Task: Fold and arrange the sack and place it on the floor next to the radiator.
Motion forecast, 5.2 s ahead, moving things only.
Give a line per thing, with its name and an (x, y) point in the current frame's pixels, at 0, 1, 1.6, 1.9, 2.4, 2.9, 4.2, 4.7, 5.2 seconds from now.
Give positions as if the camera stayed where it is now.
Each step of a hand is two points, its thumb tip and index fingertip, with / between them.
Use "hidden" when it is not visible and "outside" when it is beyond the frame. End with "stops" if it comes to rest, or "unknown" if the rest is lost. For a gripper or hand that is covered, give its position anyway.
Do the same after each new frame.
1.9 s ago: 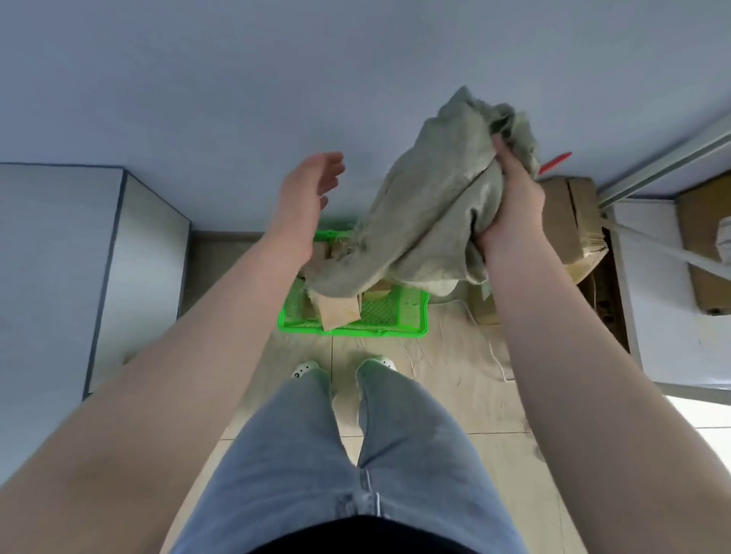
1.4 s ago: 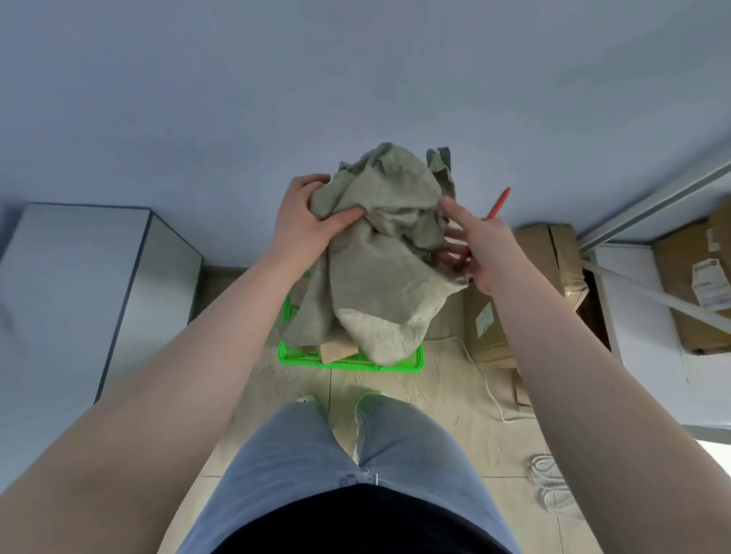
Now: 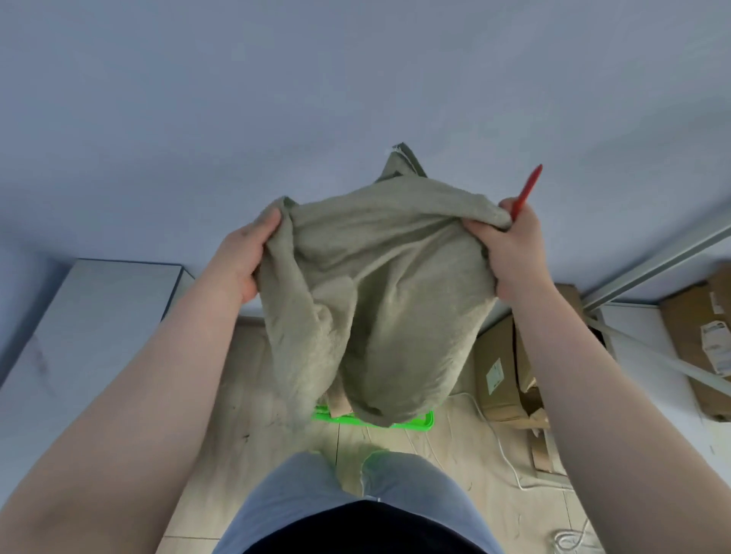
gray-green woven sack: (383, 286) (374, 327) (383, 318) (378, 304) (337, 351) (357, 301) (319, 281) (329, 253) (359, 232)
red utility knife: (524, 196) (440, 211) (455, 201) (440, 213) (411, 230) (421, 240) (430, 170) (415, 196) (429, 213)
left hand: (284, 208)/(293, 226) (349, 182)/(375, 222) (373, 206)/(356, 191) (339, 208)/(357, 238) (339, 200)/(344, 241) (315, 228)/(330, 251) (341, 213)/(330, 210) (298, 154)/(294, 162) (294, 194)/(342, 230)
right hand: (461, 215)/(495, 218) (385, 237)/(403, 243) (417, 204)/(406, 219) (413, 207)/(401, 238) (364, 260)/(392, 259) (397, 239)/(374, 248) (361, 224)/(422, 142) (357, 223)/(374, 216) (398, 226)/(370, 233)

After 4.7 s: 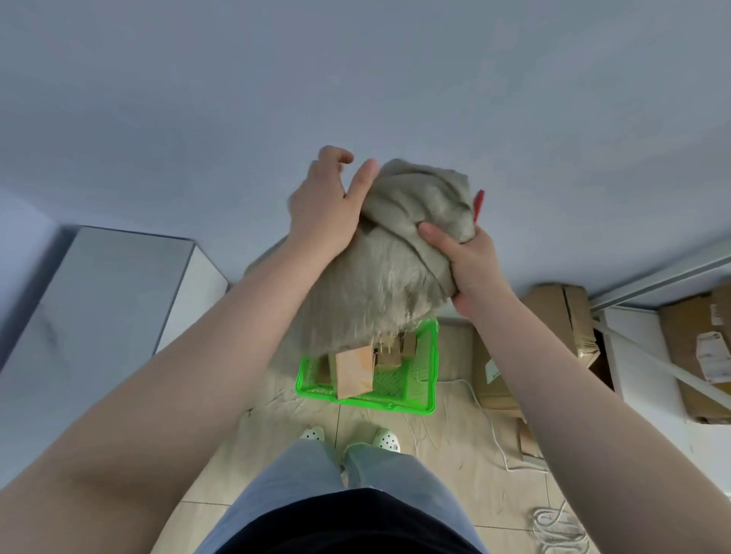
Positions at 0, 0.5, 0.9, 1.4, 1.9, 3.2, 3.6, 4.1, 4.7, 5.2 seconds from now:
gray-green woven sack: (383, 257) (413, 237) (365, 221) (385, 221) (383, 223) outside hidden hidden hidden hidden
red utility knife: (477, 207) (487, 224) (495, 236) hidden hidden outside outside hidden hidden hidden
left hand: (367, 155)/(353, 159) (361, 198)/(398, 234) (356, 199)/(336, 200) (341, 182)/(339, 215) (352, 219)/(374, 234) outside unknown
right hand: (416, 230)/(427, 220) (451, 233)/(418, 235) (456, 212)/(477, 226) (416, 202)/(417, 211) (410, 210)/(391, 227) outside unknown

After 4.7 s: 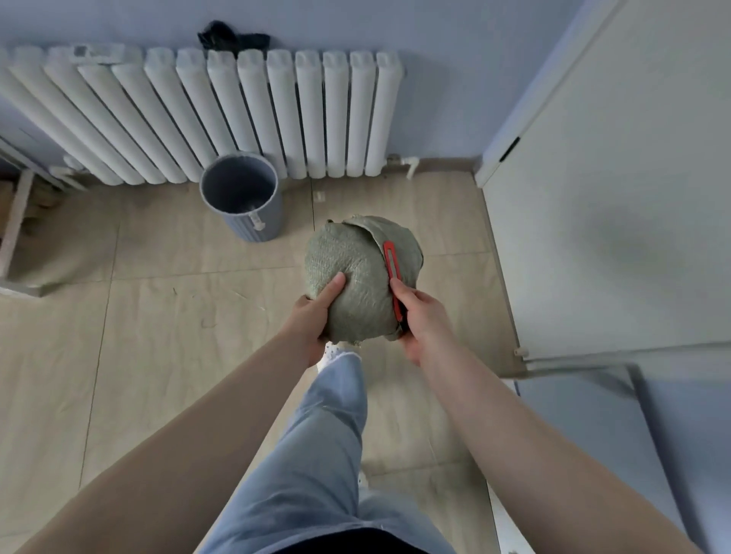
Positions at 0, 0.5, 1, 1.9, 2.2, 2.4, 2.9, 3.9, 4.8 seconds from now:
gray-green woven sack: (361, 276) (393, 124) (383, 164) (376, 181) (378, 180) (378, 181) (383, 175) (383, 175) hidden
red utility knife: (394, 280) (415, 146) (395, 176) (384, 185) (386, 186) (387, 186) (395, 184) (458, 152) outside
left hand: (346, 274)/(343, 287) (385, 124)/(374, 155) (375, 173)/(365, 186) (372, 184)/(362, 190) (374, 184)/(364, 190) (375, 182)/(365, 189) (382, 179)/(373, 196) (458, 148)/(459, 141) outside
right hand: (387, 279)/(384, 290) (410, 145)/(406, 154) (393, 178)/(390, 180) (383, 187)/(382, 189) (385, 191)/(385, 192) (386, 189)/(386, 190) (394, 186)/(395, 188) (456, 165)/(452, 166) outside

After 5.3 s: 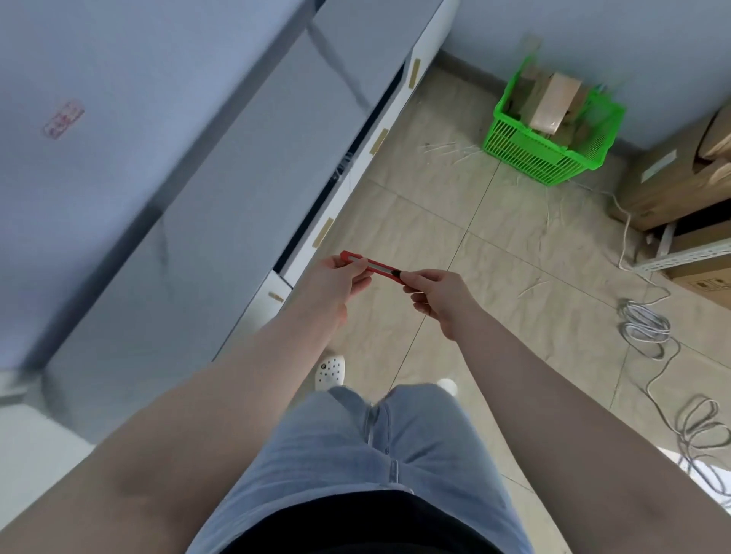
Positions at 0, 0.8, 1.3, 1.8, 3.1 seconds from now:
red utility knife: (373, 267) (466, 50) outside outside outside
left hand: (365, 262)/(360, 260) (461, 46)/(455, 45) outside outside outside
right hand: (401, 274)/(403, 280) (488, 59)/(487, 61) outside outside outside

